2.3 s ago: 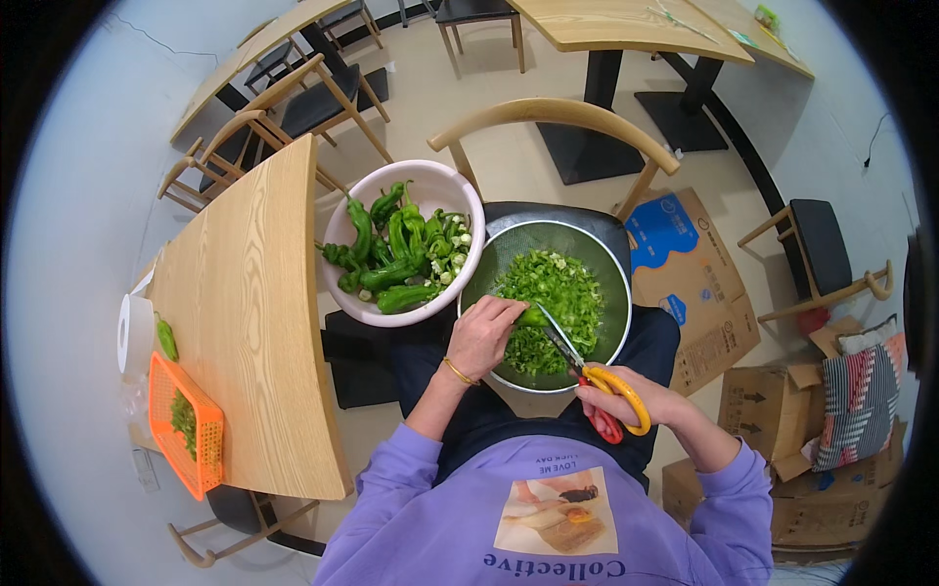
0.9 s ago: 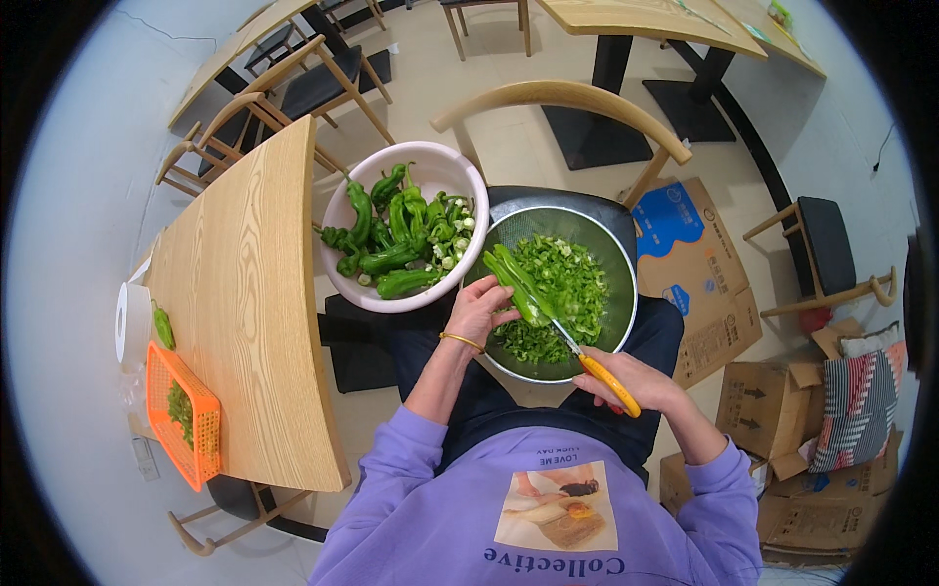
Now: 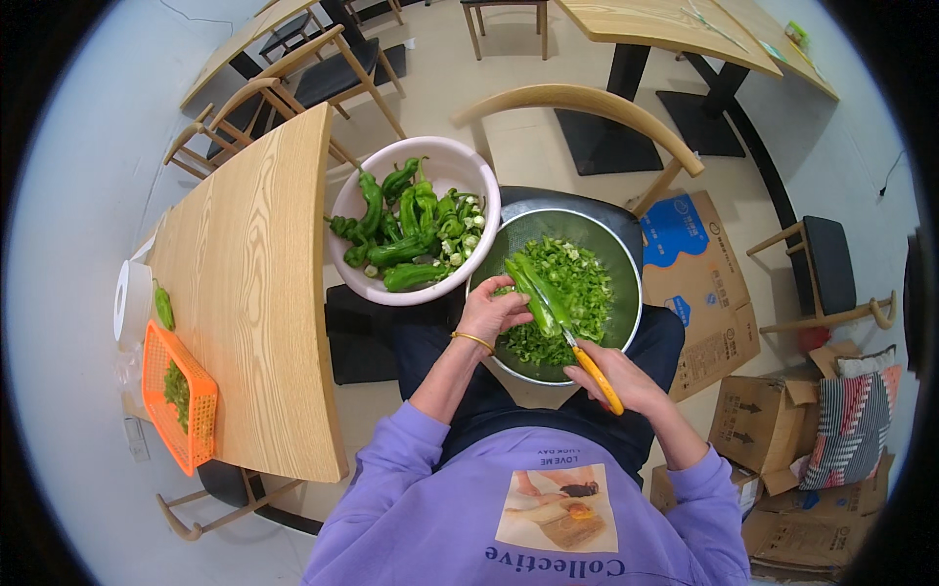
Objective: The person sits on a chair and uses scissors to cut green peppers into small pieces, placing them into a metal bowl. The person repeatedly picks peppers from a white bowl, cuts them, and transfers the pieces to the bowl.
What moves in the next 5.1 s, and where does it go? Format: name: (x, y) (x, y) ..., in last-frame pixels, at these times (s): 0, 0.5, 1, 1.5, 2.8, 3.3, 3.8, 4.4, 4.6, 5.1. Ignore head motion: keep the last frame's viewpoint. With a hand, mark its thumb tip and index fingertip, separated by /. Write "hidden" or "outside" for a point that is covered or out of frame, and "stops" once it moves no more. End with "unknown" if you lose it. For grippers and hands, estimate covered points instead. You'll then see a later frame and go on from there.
scissors with yellow and red handles: (578, 352) (574, 350) (582, 355) (601, 350) (588, 361) stops
split green pepper: (536, 293) (522, 308) (513, 343) (533, 320) stops
left hand: (522, 293)/(513, 281) (512, 299)/(518, 290) (505, 334)/(525, 327) (538, 346)/(534, 309) (543, 344)/(532, 321) (541, 336)/(531, 317) (537, 334)/(530, 318) (541, 336)/(534, 315) stops
right hand: (568, 374)/(576, 359) (564, 363)/(568, 374) (575, 381)/(575, 353) (589, 368)/(594, 367) (578, 386)/(587, 371) (581, 382)/(585, 382) (577, 378)/(589, 384) stops

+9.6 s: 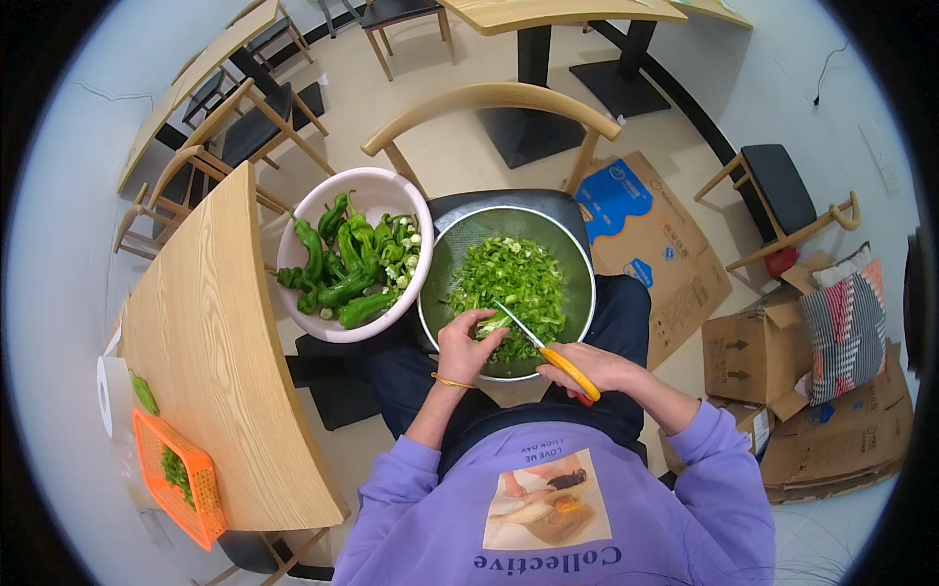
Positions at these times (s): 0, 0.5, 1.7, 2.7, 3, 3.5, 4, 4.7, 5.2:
split green pepper: (490, 324) (494, 327) (499, 335) (501, 328) (504, 319) stops
left hand: (499, 327)/(490, 315) (486, 321)/(491, 325) (491, 328)/(496, 332) (492, 321)/(494, 323) (494, 315)/(496, 318) (499, 314)/(500, 313) (501, 313)/(499, 311) (502, 312)/(500, 309) (494, 309)/(490, 305)

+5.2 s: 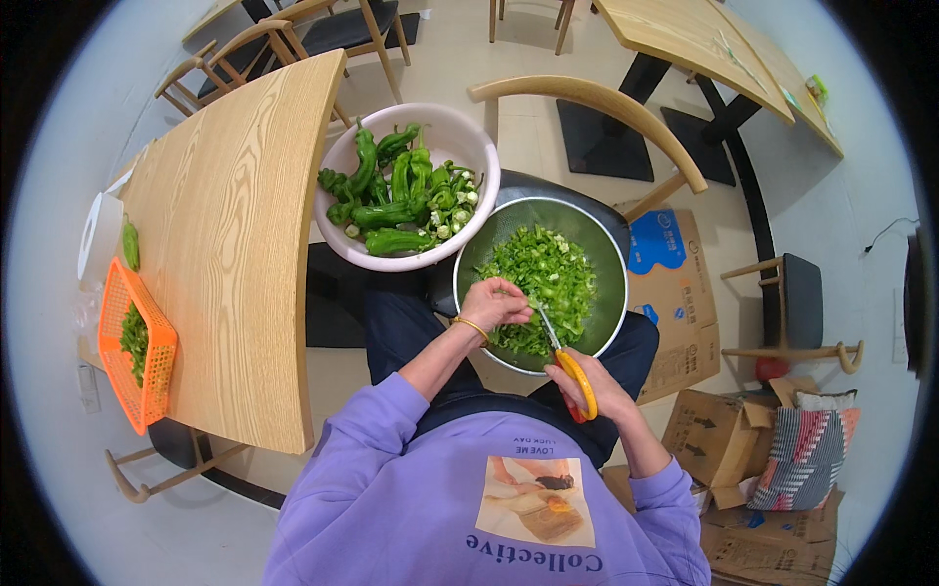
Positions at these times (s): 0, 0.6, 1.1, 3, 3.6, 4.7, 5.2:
left hand: (522, 295)/(519, 290) (505, 302)/(489, 292) (513, 302)/(510, 274) (524, 318)/(516, 299) (523, 314)/(515, 295) (521, 309)/(510, 291) (508, 318)/(500, 300)
right hand: (550, 369)/(560, 376) (563, 362)/(563, 380) (565, 374)/(572, 371) (550, 370)/(558, 357) (548, 368)/(555, 369) stops

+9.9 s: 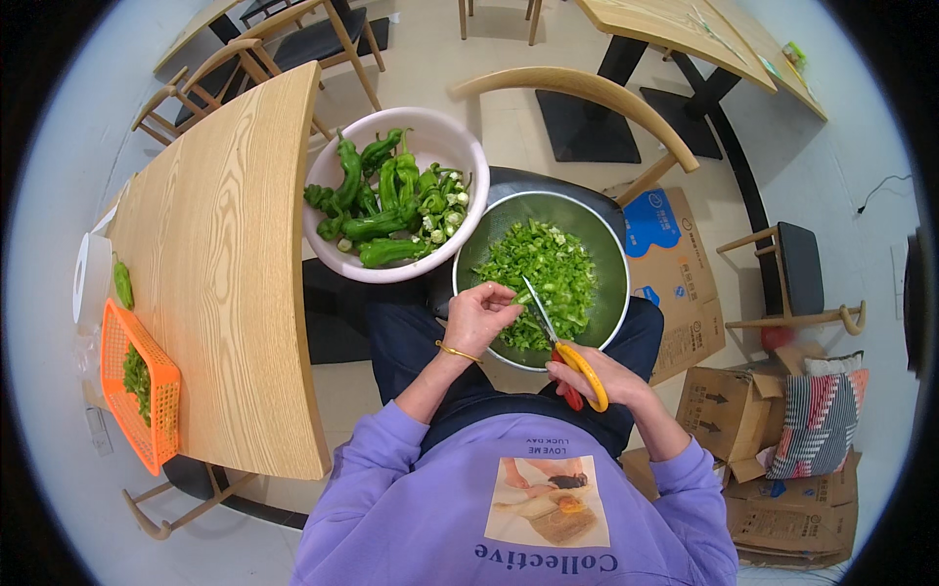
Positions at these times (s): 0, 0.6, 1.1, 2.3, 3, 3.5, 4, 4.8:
scissors with yellow and red handles: (559, 344) (557, 344) (564, 344) (553, 351) (576, 341) (570, 336) (549, 312) (482, 227)
whole dark green pepper: (371, 226) (371, 226) (371, 226) (371, 226) (371, 226) (372, 218) (373, 209) (419, 270)
left hand: (517, 307)/(509, 297) (518, 303)/(513, 294) (506, 293)/(504, 292) (509, 299)/(506, 296) (436, 227)/(439, 211) (385, 223)/(378, 216) (398, 195)/(372, 180) (422, 220)/(422, 210)
right hand: (549, 366)/(558, 368) (547, 365)/(554, 364) (551, 365)/(558, 362) (541, 370)/(552, 365) (568, 354)/(562, 360) (561, 355)/(561, 364) (539, 336)/(542, 323) (494, 252)/(486, 207)

